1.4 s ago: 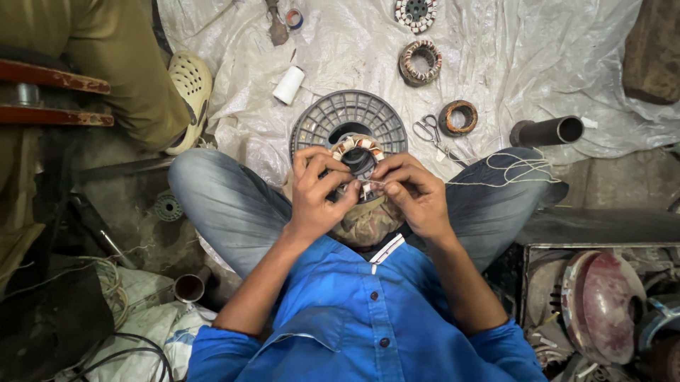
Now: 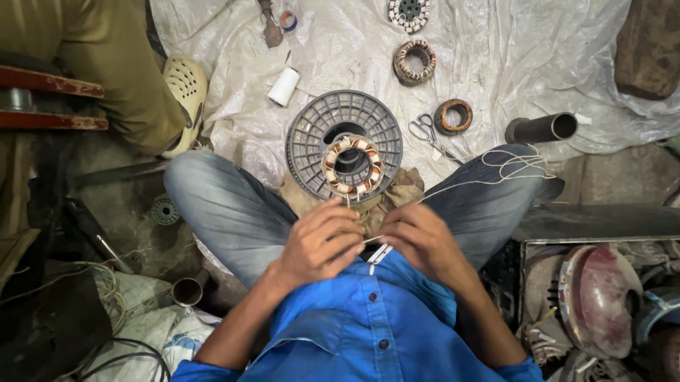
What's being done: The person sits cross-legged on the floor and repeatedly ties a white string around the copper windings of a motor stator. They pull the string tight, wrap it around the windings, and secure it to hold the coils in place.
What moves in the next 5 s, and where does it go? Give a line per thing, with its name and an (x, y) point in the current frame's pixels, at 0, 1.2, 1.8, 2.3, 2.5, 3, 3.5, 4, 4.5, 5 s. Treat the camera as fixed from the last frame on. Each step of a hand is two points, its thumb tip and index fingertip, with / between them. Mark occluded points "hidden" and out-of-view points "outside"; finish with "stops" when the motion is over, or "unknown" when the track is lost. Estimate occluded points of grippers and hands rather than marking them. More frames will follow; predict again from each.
white string: (467, 183) (455, 217) (436, 217) (382, 233) (428, 222) (437, 225) (367, 236) (356, 218) (352, 225) (353, 226)
left hand: (360, 243)/(356, 236) (346, 258)/(343, 244) (332, 266)/(323, 259) (380, 245)/(377, 236) (366, 270)/(355, 264) (360, 263)/(362, 247) (366, 230)/(365, 218) (347, 219)/(340, 212) (338, 216)/(334, 213) (340, 215)/(335, 211)
right hand: (383, 240)/(384, 230) (568, 190)/(560, 162) (563, 183)/(549, 155) (407, 262)/(394, 203) (509, 186)/(501, 163) (543, 172)/(554, 160) (380, 224)/(380, 214) (374, 223)/(378, 212) (367, 217)/(369, 197) (372, 203)/(371, 197)

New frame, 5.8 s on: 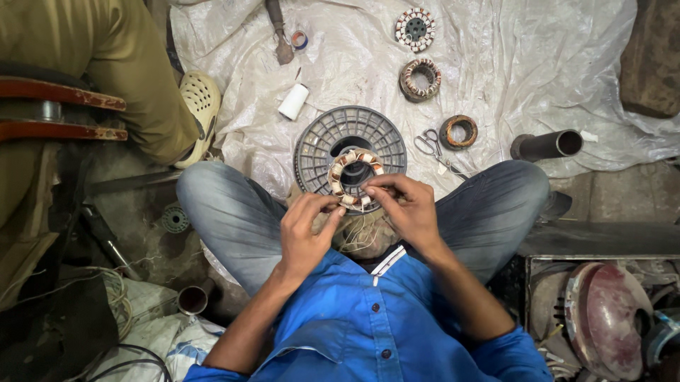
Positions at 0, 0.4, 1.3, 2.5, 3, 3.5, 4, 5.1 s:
white string: (361, 227) (362, 225) (451, 243) (380, 263) (371, 270) (386, 282) (412, 260) (352, 229)
left hand: (341, 209)/(335, 200) (350, 215)/(347, 207) (362, 272)/(372, 260) (381, 304)/(386, 292) (396, 337)/(406, 327) (377, 296)/(380, 268) (372, 281)/(383, 272) (350, 207)/(355, 195)
right hand: (372, 189)/(371, 181) (364, 189)/(363, 177) (625, 199)/(644, 191) (376, 269)/(367, 259) (397, 238)/(386, 227) (407, 316)/(394, 311) (431, 208)/(432, 194) (350, 241)/(343, 232)

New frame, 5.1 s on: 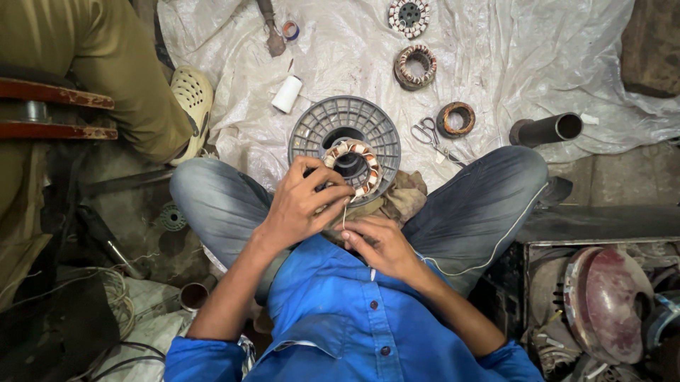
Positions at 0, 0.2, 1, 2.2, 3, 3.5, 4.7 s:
white string: (346, 223) (343, 222) (347, 213) (363, 219) (366, 202) (378, 219) (394, 236)
left hand: (343, 200)/(347, 189) (339, 201)/(347, 188) (345, 209)/(346, 189) (349, 206)/(344, 188) (349, 203)/(341, 190) (348, 199)/(343, 188) (376, 255)/(383, 238)
right hand: (345, 235)/(337, 226) (345, 241)/(337, 233) (352, 251)/(348, 252) (369, 233)/(361, 234) (385, 177)/(369, 184) (389, 237)/(382, 237) (418, 222)/(413, 210)

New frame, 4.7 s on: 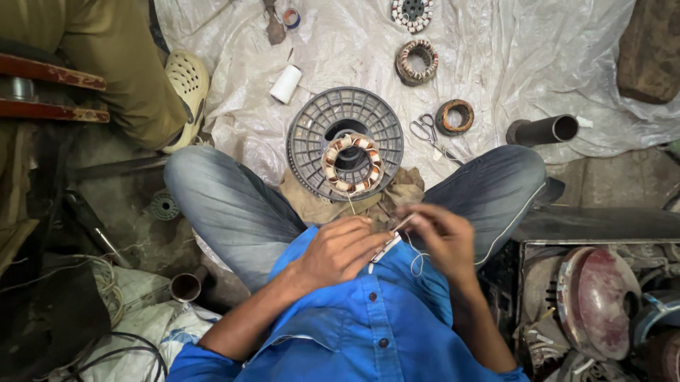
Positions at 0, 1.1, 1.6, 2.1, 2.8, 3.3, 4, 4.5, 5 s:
white string: (395, 231) (456, 179) (431, 223) (412, 211) (447, 246) (377, 242) (393, 226) (367, 217) (361, 212)
left hand: (377, 250)/(385, 233) (354, 248)/(353, 223) (362, 261)/(355, 254) (374, 252)/(373, 213) (357, 264)/(352, 260) (372, 249)/(371, 225) (379, 245)/(379, 232) (361, 230)/(357, 222) (348, 217)/(342, 212)
right hand: (420, 218)/(414, 205) (533, 195)/(533, 157) (475, 193)/(467, 158) (439, 224)/(409, 215) (615, 172)/(609, 163) (370, 261)/(369, 209) (356, 269)/(372, 188) (373, 234)/(374, 206) (377, 209)/(378, 203)

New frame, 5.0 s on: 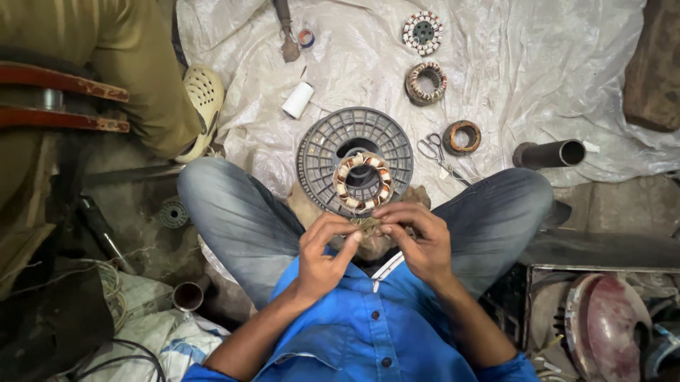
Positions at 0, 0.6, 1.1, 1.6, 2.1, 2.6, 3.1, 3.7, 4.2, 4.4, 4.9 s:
white string: (369, 227) (370, 220) (365, 219) (355, 222) (360, 224) (352, 215) (473, 199) (360, 212) (404, 214) (471, 208) (355, 213)
left hand: (356, 232)/(350, 227) (356, 216)/(346, 217) (348, 218)/(341, 217) (340, 210)/(339, 201) (351, 218)/(348, 210) (349, 225)/(353, 221) (347, 224)/(351, 222) (343, 229)/(352, 233) (347, 227)/(355, 231) (346, 230)/(356, 233) (348, 236)/(357, 243)
right hand: (385, 225)/(386, 220) (389, 190)/(388, 186) (379, 189)/(377, 185) (371, 191)/(360, 183) (373, 197)/(358, 184) (359, 231)/(358, 220) outside (378, 210)/(390, 193) (456, 217)/(462, 213) (579, 210)/(602, 199) (383, 219)/(393, 203)

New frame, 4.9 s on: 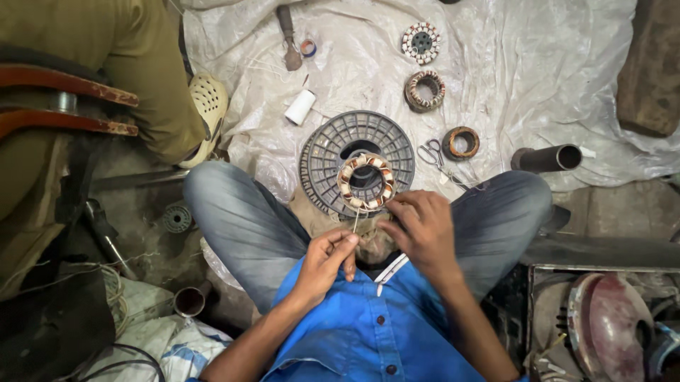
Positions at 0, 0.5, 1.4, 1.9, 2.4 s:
white string: (359, 216) (392, 214) (377, 229) (418, 209) (441, 225)
left hand: (352, 239)/(361, 246) (349, 232)/(358, 239) (365, 239)/(373, 240) (370, 232)/(364, 208) (368, 223)/(372, 204)
right hand: (387, 222)/(396, 206) (439, 214)/(441, 215) (387, 223)/(396, 210) (461, 211)/(457, 208) (504, 222)/(517, 213)

